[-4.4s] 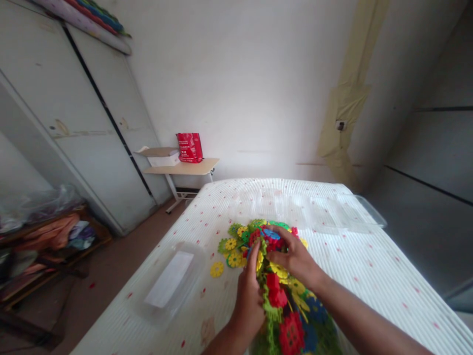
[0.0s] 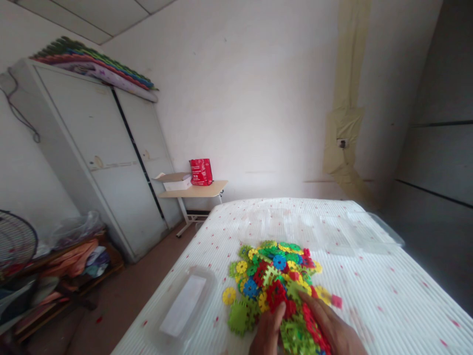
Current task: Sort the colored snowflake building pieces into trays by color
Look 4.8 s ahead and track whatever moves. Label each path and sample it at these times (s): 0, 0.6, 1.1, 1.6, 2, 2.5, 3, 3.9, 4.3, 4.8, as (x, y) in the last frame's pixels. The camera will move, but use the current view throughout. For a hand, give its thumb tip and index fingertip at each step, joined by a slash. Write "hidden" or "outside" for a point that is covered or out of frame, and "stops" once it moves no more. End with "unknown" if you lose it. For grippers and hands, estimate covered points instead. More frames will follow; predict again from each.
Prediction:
pile of colorful snowflake pieces: (277, 291) (277, 291) (278, 294) (279, 291) (276, 287) (274, 290) (276, 289) (277, 296) (278, 295) (285, 305)
right hand: (311, 340)/(300, 294) (312, 342)/(300, 294) (313, 338)/(296, 291) (296, 280)/(286, 263) (276, 264)/(273, 254) (282, 276)/(278, 257) outside/(301, 345) (262, 250)/(268, 248) (259, 254)/(265, 247) (275, 279)/(275, 262)

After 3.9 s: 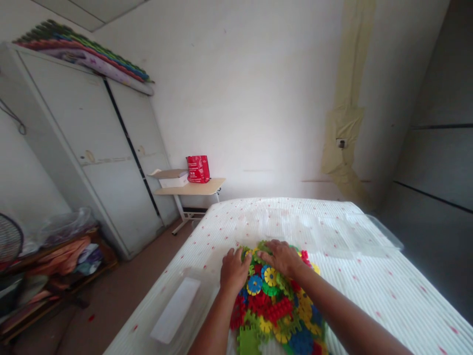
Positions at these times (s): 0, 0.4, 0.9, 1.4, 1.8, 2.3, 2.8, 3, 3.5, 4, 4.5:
pile of colorful snowflake pieces: (273, 299) (271, 295) (279, 307) (280, 310) (276, 311) (293, 315) (294, 314) (294, 311) (301, 310) (302, 302) (302, 302)
left hand: (248, 254)/(243, 248) (250, 255)/(248, 249) (261, 266)/(262, 262) (248, 269)/(251, 267) (246, 294)/(241, 277) (252, 290)/(250, 276) (258, 270)/(257, 261) (263, 272)/(266, 265) (265, 280)/(266, 273) (267, 244)/(269, 231) (268, 248)/(268, 246)
right hand: (260, 252)/(265, 249) (256, 256)/(263, 248) (273, 283)/(272, 264) (264, 256)/(265, 256) (256, 267)/(259, 265) (273, 280)/(273, 276) (303, 269)/(302, 263) (299, 270)/(299, 268) (309, 284)/(303, 278) (287, 249)/(285, 229) (289, 256)/(283, 234)

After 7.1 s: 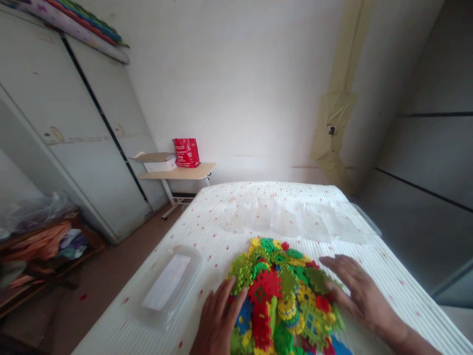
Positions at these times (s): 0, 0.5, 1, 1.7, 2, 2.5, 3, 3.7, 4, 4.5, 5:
left hand: (249, 349)/(243, 292) (245, 338)/(239, 289) (259, 330)/(246, 274) (233, 290)/(232, 267) (229, 282)/(231, 268) unknown
right hand: (329, 283)/(321, 260) outside (272, 302)/(270, 282) (325, 250)/(321, 256) (320, 252)/(318, 261) (321, 252)/(318, 261) (328, 254)/(324, 258) (339, 290)/(319, 261) (329, 300)/(310, 264) (320, 289)/(308, 262) (319, 294)/(307, 261)

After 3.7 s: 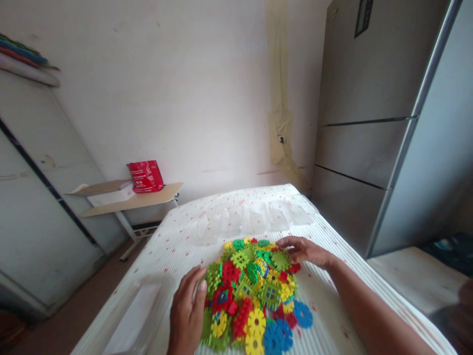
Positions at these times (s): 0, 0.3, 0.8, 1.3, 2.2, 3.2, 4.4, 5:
light green solid square piece: (280, 260) (281, 259) (278, 258) (280, 257) (267, 249) (234, 271) (298, 208) (295, 217)
light green lattice piece: (241, 257) (241, 257) (241, 257) (242, 259) (235, 261) (229, 270) (298, 208) (295, 217)
left hand: (201, 284)/(205, 272) (217, 254)/(219, 247) (231, 270)/(228, 256) (237, 274)/(241, 261) (229, 269)/(227, 252) (229, 272)/(224, 250) (220, 266)/(221, 259) (219, 267)/(222, 261)
right hand: (292, 262)/(278, 246) (288, 274)/(273, 251) (282, 268)/(272, 251) (283, 274)/(271, 250) (268, 261)/(264, 239) (242, 287)/(230, 259) (298, 212)/(303, 209) (281, 230)/(279, 233)

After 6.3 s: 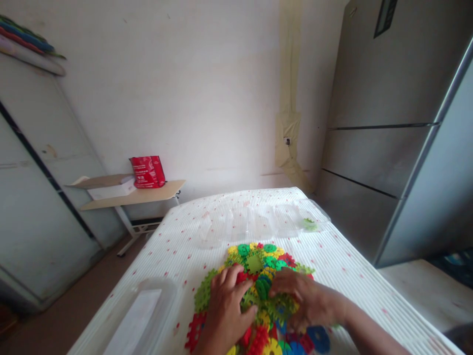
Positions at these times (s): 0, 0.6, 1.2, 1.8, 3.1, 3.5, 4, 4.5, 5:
light green window piece: (285, 306) (283, 260) (282, 264) (282, 265) (248, 280) (285, 235) (311, 211) (311, 216) (310, 223)
light green window piece: hidden hidden (248, 297) (240, 286) (243, 282) (285, 235) (311, 211) (311, 216) (310, 223)
left hand: (250, 307)/(255, 285) (252, 311)/(253, 289) (246, 300)/(249, 294) (241, 283)/(238, 288) (238, 279)/(240, 270) (242, 281)/(245, 276) (242, 281)/(245, 280) stops
right hand: (290, 327)/(271, 296) (282, 271)/(280, 254) (280, 276)/(277, 259) (280, 277)/(275, 257) (245, 297)/(242, 267) (283, 244)/(285, 225) (307, 210)/(319, 211) (285, 225)/(284, 225) (259, 266)/(251, 252)

